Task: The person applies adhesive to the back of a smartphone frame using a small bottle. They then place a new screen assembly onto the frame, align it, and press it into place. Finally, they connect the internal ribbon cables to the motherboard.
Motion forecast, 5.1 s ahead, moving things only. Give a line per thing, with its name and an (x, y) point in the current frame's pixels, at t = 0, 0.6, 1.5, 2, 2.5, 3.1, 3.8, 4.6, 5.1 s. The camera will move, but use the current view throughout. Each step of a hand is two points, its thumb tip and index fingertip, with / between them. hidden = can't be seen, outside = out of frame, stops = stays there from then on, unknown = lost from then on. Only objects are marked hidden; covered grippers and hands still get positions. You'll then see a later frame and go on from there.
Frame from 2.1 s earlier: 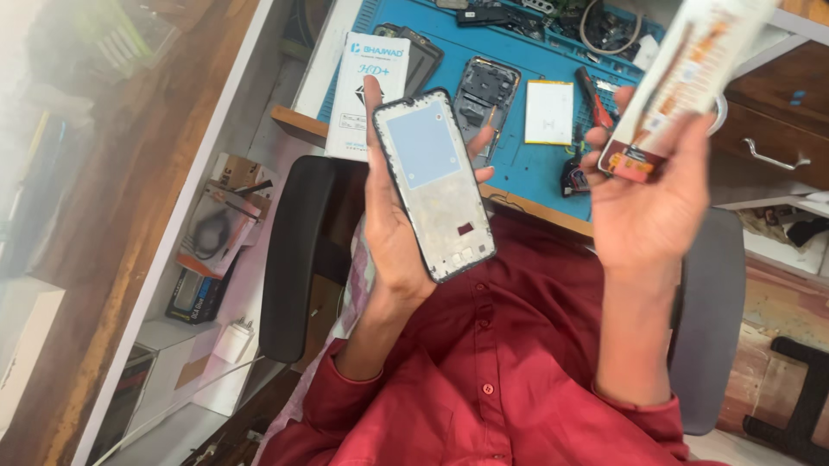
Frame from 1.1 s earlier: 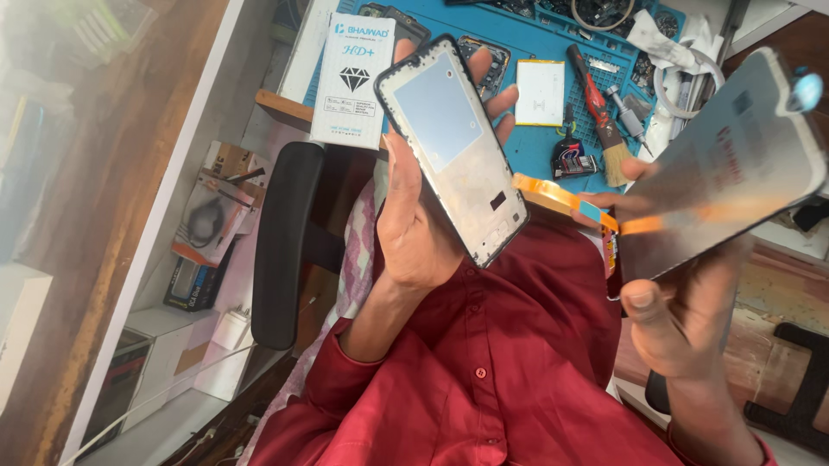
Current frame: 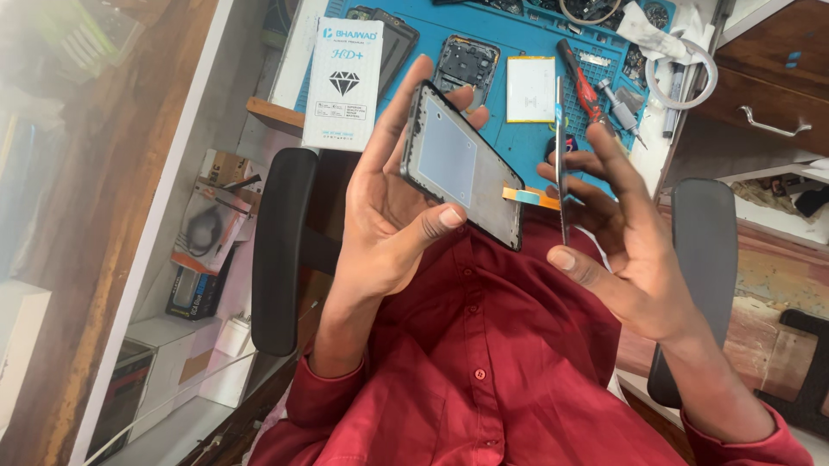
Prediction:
smartphone frame with motherboard: (462, 168) (485, 184) (503, 186) (486, 185) (483, 180) (481, 181) (482, 185) (489, 176) (496, 174)
new screen assembly with orange ribbon cable: (561, 162) (552, 181) (533, 168) (506, 160) (504, 154) (501, 158) (495, 166) (500, 170) (499, 174)
left hand: (473, 215)/(416, 83) (491, 224)/(447, 97) (505, 200)/(457, 97) (487, 196)/(439, 96) (480, 195)/(428, 95) (480, 196)/(426, 85) (480, 204)/(429, 82) (506, 228)/(444, 88) (510, 222)/(459, 85)
right hand: (553, 256)/(598, 136) (545, 256)/(551, 155) (560, 250)/(540, 154) (545, 248)/(526, 140) (550, 247)/(531, 134) (550, 252)/(527, 139) (546, 262)/(520, 145) (535, 262)/(523, 147) (516, 243)/(529, 135)

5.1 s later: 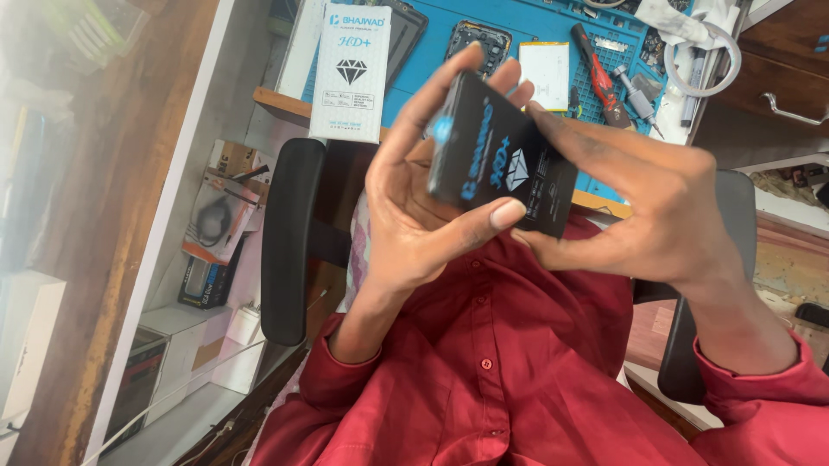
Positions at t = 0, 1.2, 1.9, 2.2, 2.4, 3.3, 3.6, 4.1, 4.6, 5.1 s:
smartphone frame with motherboard: (501, 158) (492, 158) (502, 164) (500, 166) (502, 172) (527, 147) (532, 145) (505, 178) (442, 157) (480, 168)
new screen assembly with orange ribbon cable: (505, 158) (492, 158) (502, 165) (500, 169) (502, 176) (527, 149) (532, 148) hidden hidden hidden
left hand: (517, 207)/(462, 64) (412, 133)/(398, 59) (430, 146)/(409, 76) (434, 155)/(410, 83) (443, 166)/(418, 91) (444, 146)/(449, 98) (442, 139)/(462, 122) (412, 165)/(468, 96) (361, 145)/(465, 110) (411, 136)/(524, 131)
right hand: (522, 230)/(537, 115) (695, 130)/(624, 84) (587, 163)/(580, 173) (588, 165)/(577, 167) (573, 187)/(576, 165) (581, 164)/(594, 155) (581, 160)/(593, 153) (550, 219)/(560, 225) (501, 268)/(498, 229) (504, 225)/(511, 150)

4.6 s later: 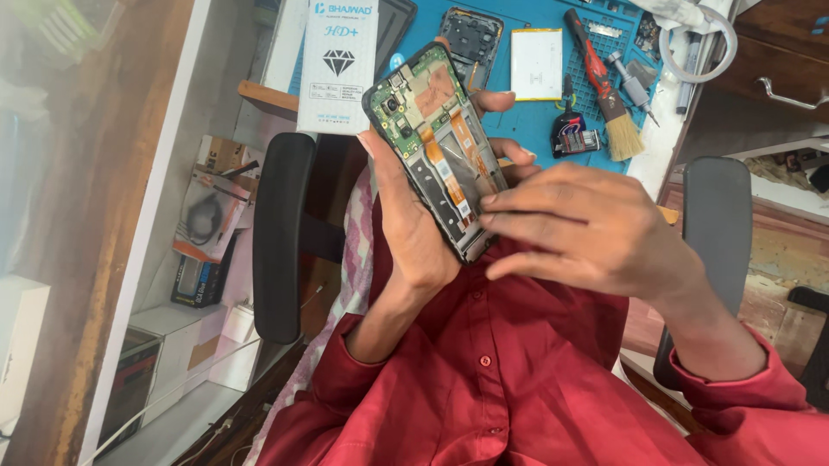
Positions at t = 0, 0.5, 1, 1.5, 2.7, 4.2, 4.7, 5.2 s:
smartphone frame with motherboard: (437, 151) (475, 162) (502, 177) (492, 120) (490, 148) (503, 154) stops
small blue adhesive backing strip: hidden hidden hidden (488, 145) (484, 179) hidden (497, 185) (496, 189)
left hand: (353, 141)/(459, 102) (404, 130)/(520, 123) (444, 135)/(529, 125) (464, 95)/(494, 49) (504, 199)/(451, 79) (514, 228)/(455, 96) (522, 221)/(455, 91) (518, 216)/(452, 94)
right hand: (498, 263)/(494, 223) (501, 219)/(506, 143) (532, 191)/(542, 171) (540, 248)/(538, 221) (503, 207)/(506, 186) (519, 193)/(511, 179) (511, 189)/(514, 172) (510, 179)/(512, 168)

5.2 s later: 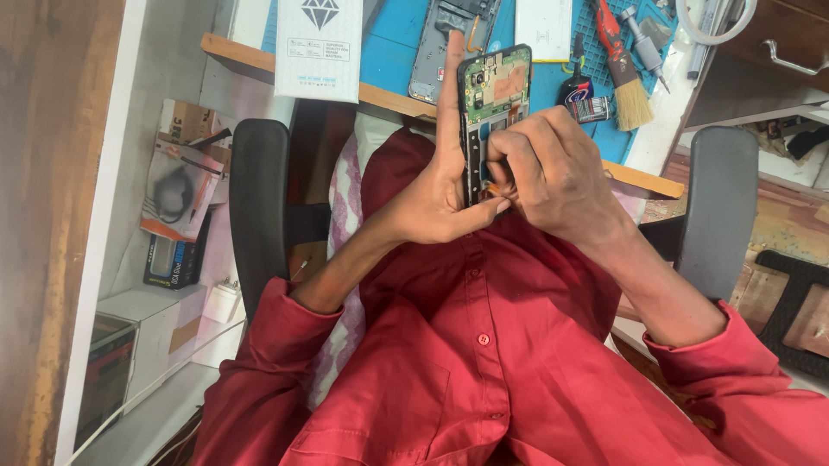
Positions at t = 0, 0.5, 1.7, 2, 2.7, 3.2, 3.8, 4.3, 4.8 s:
left hand: (506, 194)/(437, 57) (497, 195)/(439, 54) (502, 190)/(433, 55) (508, 190)/(433, 46) (495, 202)/(456, 57) (488, 203)/(454, 70) (495, 211)/(465, 77) (489, 201)/(453, 64) (494, 199)/(471, 66)
right hand: (498, 154)/(501, 142) (494, 167)/(501, 151) (499, 160)/(497, 141) (489, 166)/(498, 151) (490, 168)/(500, 153) (487, 162)/(492, 147) (491, 171)/(498, 155) stops

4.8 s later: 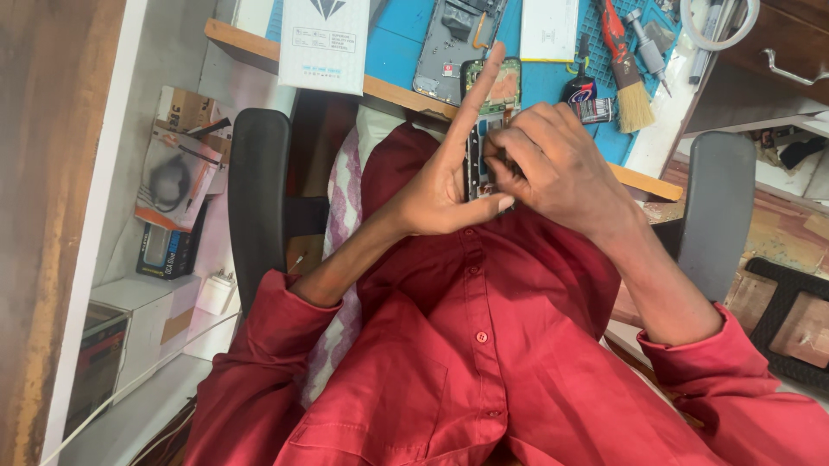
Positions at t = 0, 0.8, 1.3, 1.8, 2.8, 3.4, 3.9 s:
smartphone frame with motherboard: (494, 137) (495, 140) (497, 137) (495, 145) (503, 158) stops
left hand: (502, 197)/(484, 61) (477, 174)/(481, 57) (476, 164)/(486, 70) (500, 190)/(484, 68) (509, 205)/(507, 77) (512, 205)/(503, 63) (511, 205)/(504, 71)
right hand: (495, 167)/(501, 145) (501, 173)/(511, 160) (743, 57)/(746, 55) outside/(817, 49) (512, 168)/(508, 150) stops

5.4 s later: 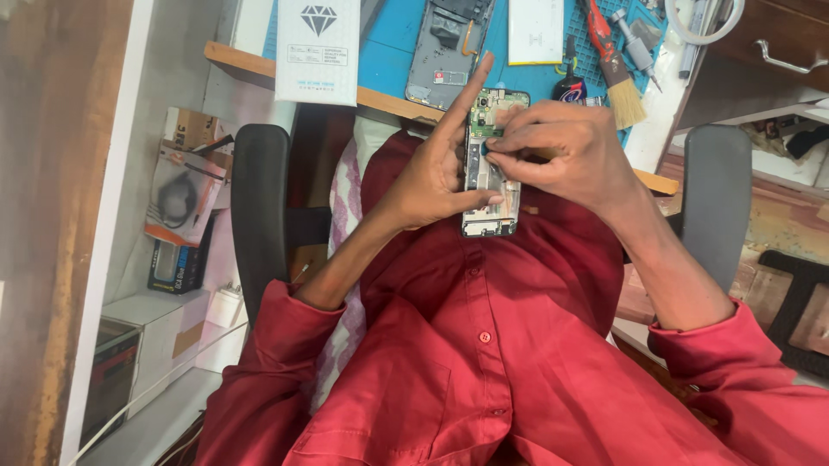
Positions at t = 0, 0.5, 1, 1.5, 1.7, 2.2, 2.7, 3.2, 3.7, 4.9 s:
left hand: (506, 201)/(479, 68) (505, 200)/(485, 62) (507, 191)/(487, 64) (504, 188)/(493, 63) (497, 185)/(493, 66) (499, 183)/(482, 53) (500, 184)/(486, 60) (500, 185)/(485, 61) (491, 187)/(485, 59) (491, 186)/(479, 58)

